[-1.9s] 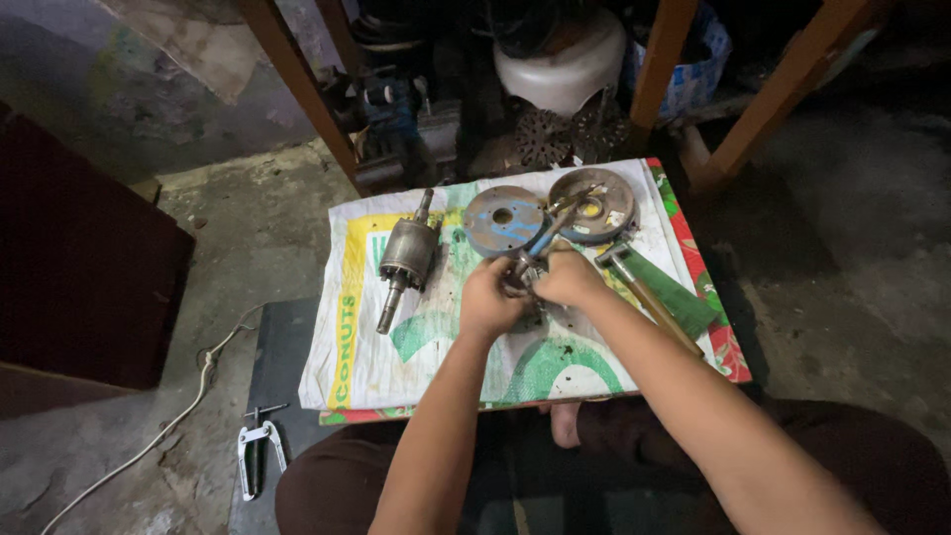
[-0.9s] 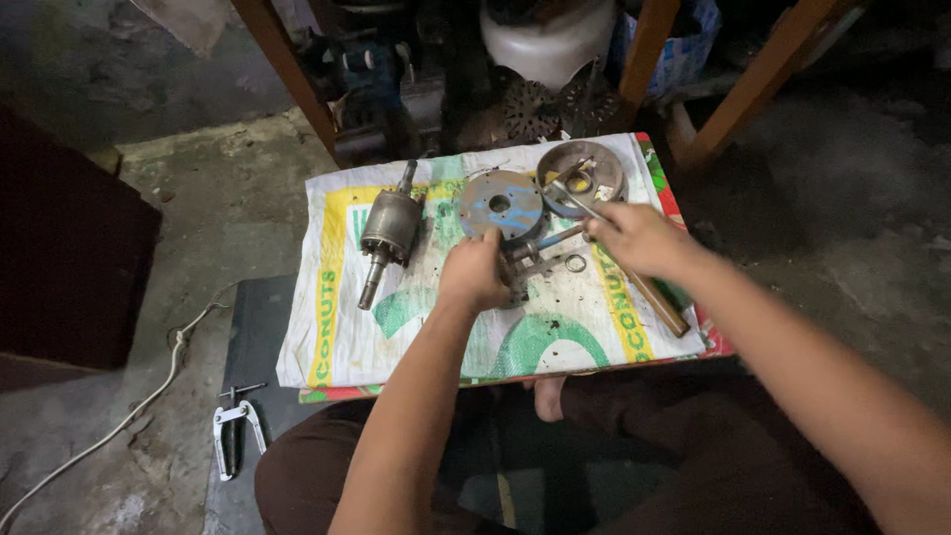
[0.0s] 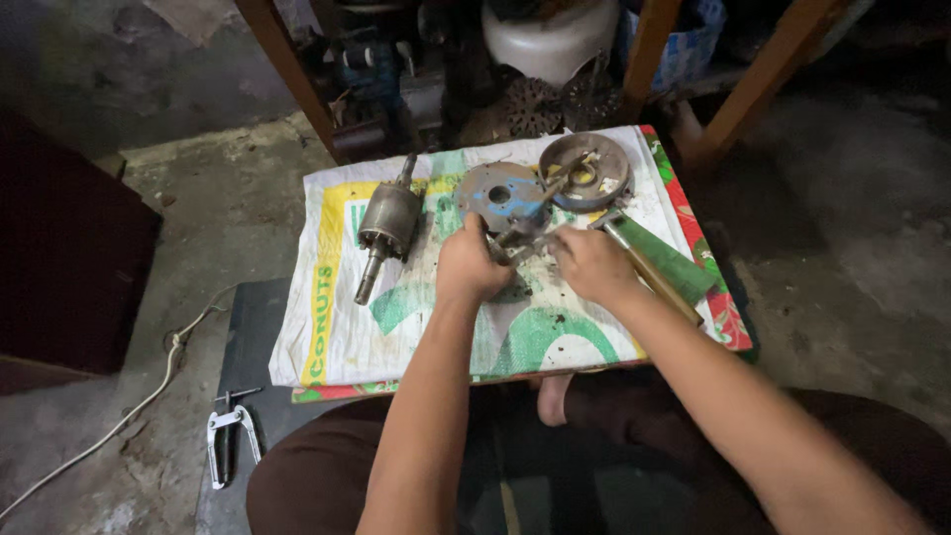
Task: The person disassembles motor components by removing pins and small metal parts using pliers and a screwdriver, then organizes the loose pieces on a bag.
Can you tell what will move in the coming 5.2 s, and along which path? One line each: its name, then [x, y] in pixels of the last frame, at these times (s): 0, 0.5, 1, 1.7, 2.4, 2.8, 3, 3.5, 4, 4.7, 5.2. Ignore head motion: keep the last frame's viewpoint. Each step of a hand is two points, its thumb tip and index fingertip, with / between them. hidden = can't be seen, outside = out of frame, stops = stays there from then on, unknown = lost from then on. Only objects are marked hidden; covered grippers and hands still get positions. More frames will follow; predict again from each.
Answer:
small rotor with blue shaft: [502, 242] [501, 236] [500, 195] [491, 188] [491, 204] [482, 206] [469, 214] [453, 224] [447, 224] [464, 220] [461, 210]
blue motor end cap with center hole: [501, 198] [501, 198] [501, 198] [501, 198] [501, 198] [501, 198] [501, 198] [498, 193] [537, 100] [578, 151] [578, 151]
thin screwdriver: [572, 168] [572, 213] [550, 210] [522, 191] [560, 170] [581, 159] [576, 159] hidden hidden hidden hidden
steel open-end wrench: [538, 245] [604, 239] stops
small metal ball bearing: hidden hidden hidden hidden hidden hidden hidden hidden [493, 230] [512, 222] [512, 209]
left hand: [511, 258]/[483, 231] [508, 263]/[484, 225] [498, 216]/[475, 190] [499, 226]/[471, 192] [491, 237]/[474, 194] [495, 229]/[470, 196] [495, 229]/[457, 201] [483, 230]/[447, 212] [477, 227]/[440, 214] [486, 227]/[439, 202] [471, 225]/[433, 204]
right hand: [552, 246]/[557, 244] [569, 222]/[575, 217] [554, 223]/[552, 201] [549, 210]/[539, 191] [536, 208]/[513, 171] [592, 168]/[589, 149] [551, 208]/[550, 187] [520, 233]/[514, 211] [557, 160]/[553, 115] [518, 236]/[506, 215] [525, 194]/[520, 179]

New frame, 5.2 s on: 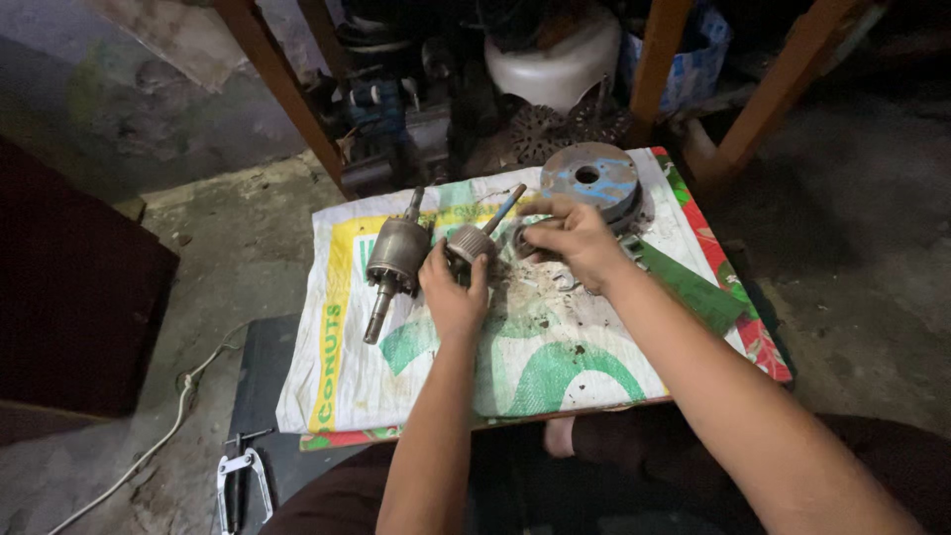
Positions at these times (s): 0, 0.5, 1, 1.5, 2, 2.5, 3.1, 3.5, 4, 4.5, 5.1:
blue motor end cap with center hole: [588, 178] [588, 178] [588, 178] [588, 178] [588, 178] [588, 178] [588, 178] [588, 178] [588, 178] [576, 183] [549, 202]
small metal ball bearing: [525, 242] [528, 246] [521, 258] [529, 254] [538, 235] [531, 261] [518, 269] [523, 277] [528, 284] [493, 270] [483, 259]
left hand: [482, 259]/[442, 238] [499, 266]/[442, 232] [517, 283]/[505, 236] [530, 286]/[527, 243] [551, 301]/[515, 232] [545, 307]/[511, 237] [532, 278]/[509, 262] [535, 287]/[525, 256] [545, 298]/[522, 277] [508, 276]/[482, 257] [505, 263]/[476, 246]
right hand: [537, 226]/[531, 210] [530, 243]/[534, 222] [528, 262]/[523, 239] [530, 257]/[526, 234] [536, 236]/[539, 220] [525, 270]/[521, 243] [526, 263]/[526, 241] [530, 270]/[534, 245] [537, 279]/[549, 244] [572, 240]/[580, 186] [594, 170]/[568, 176]

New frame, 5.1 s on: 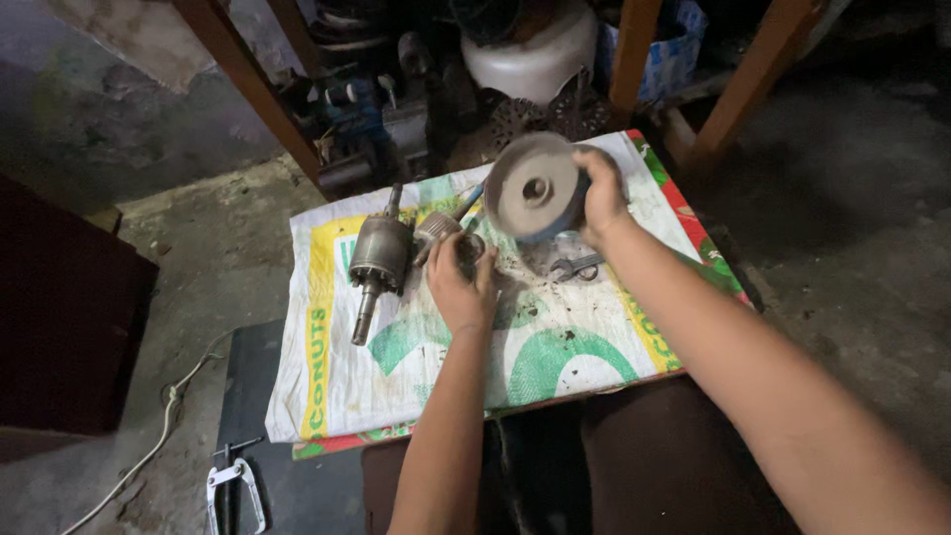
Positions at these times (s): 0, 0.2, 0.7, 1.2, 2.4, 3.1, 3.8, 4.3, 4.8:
blue motor end cap with center hole: [535, 189] [522, 227] [520, 240] [529, 248] [528, 251] [530, 254] [532, 257] [531, 254] [518, 256]
steel open-end wrench: [576, 265] [576, 265] [576, 265] [576, 265] [576, 265] [576, 265] [576, 265] [576, 265] [622, 260]
small metal ball bearing: [470, 248] [468, 244] [500, 251] [523, 251] [526, 252] [522, 251] [524, 253] [521, 255] [515, 252]
left hand: [492, 251]/[462, 235] [492, 245]/[462, 230] [523, 261]/[497, 239] [536, 271]/[518, 243] [515, 248]/[515, 248] [520, 268]/[527, 243] [514, 262]/[527, 249] [515, 282]/[525, 244] [519, 305]/[493, 252]
right hand: [579, 154]/[553, 161] [558, 189]/[533, 199] [556, 214]/[574, 234] [562, 226]/[577, 225] [563, 230]/[577, 226] [561, 232]/[575, 230] [560, 235]/[573, 233] [558, 234]/[574, 234] [643, 262]/[641, 242]

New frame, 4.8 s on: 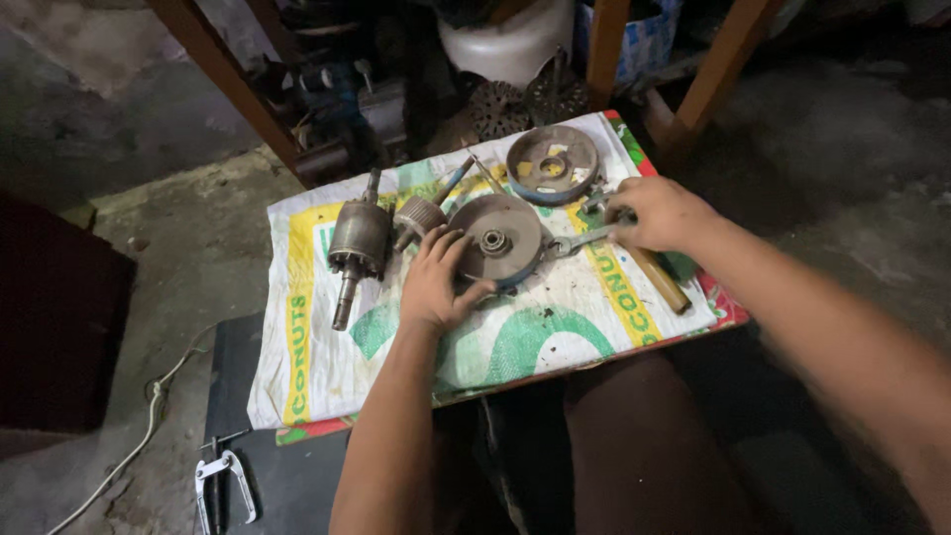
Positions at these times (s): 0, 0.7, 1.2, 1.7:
steel open-end wrench: [587, 236] [564, 158] stops
hammer with wooden handle: [649, 265] [649, 265] [618, 226] [544, 223]
left hand: [495, 289]/[467, 237] [486, 281]/[459, 236] [486, 285]/[466, 267] [486, 286]/[463, 268]
right hand: [618, 242]/[615, 222] [603, 202]/[608, 151] [608, 231]/[616, 231] [529, 220]/[551, 215]

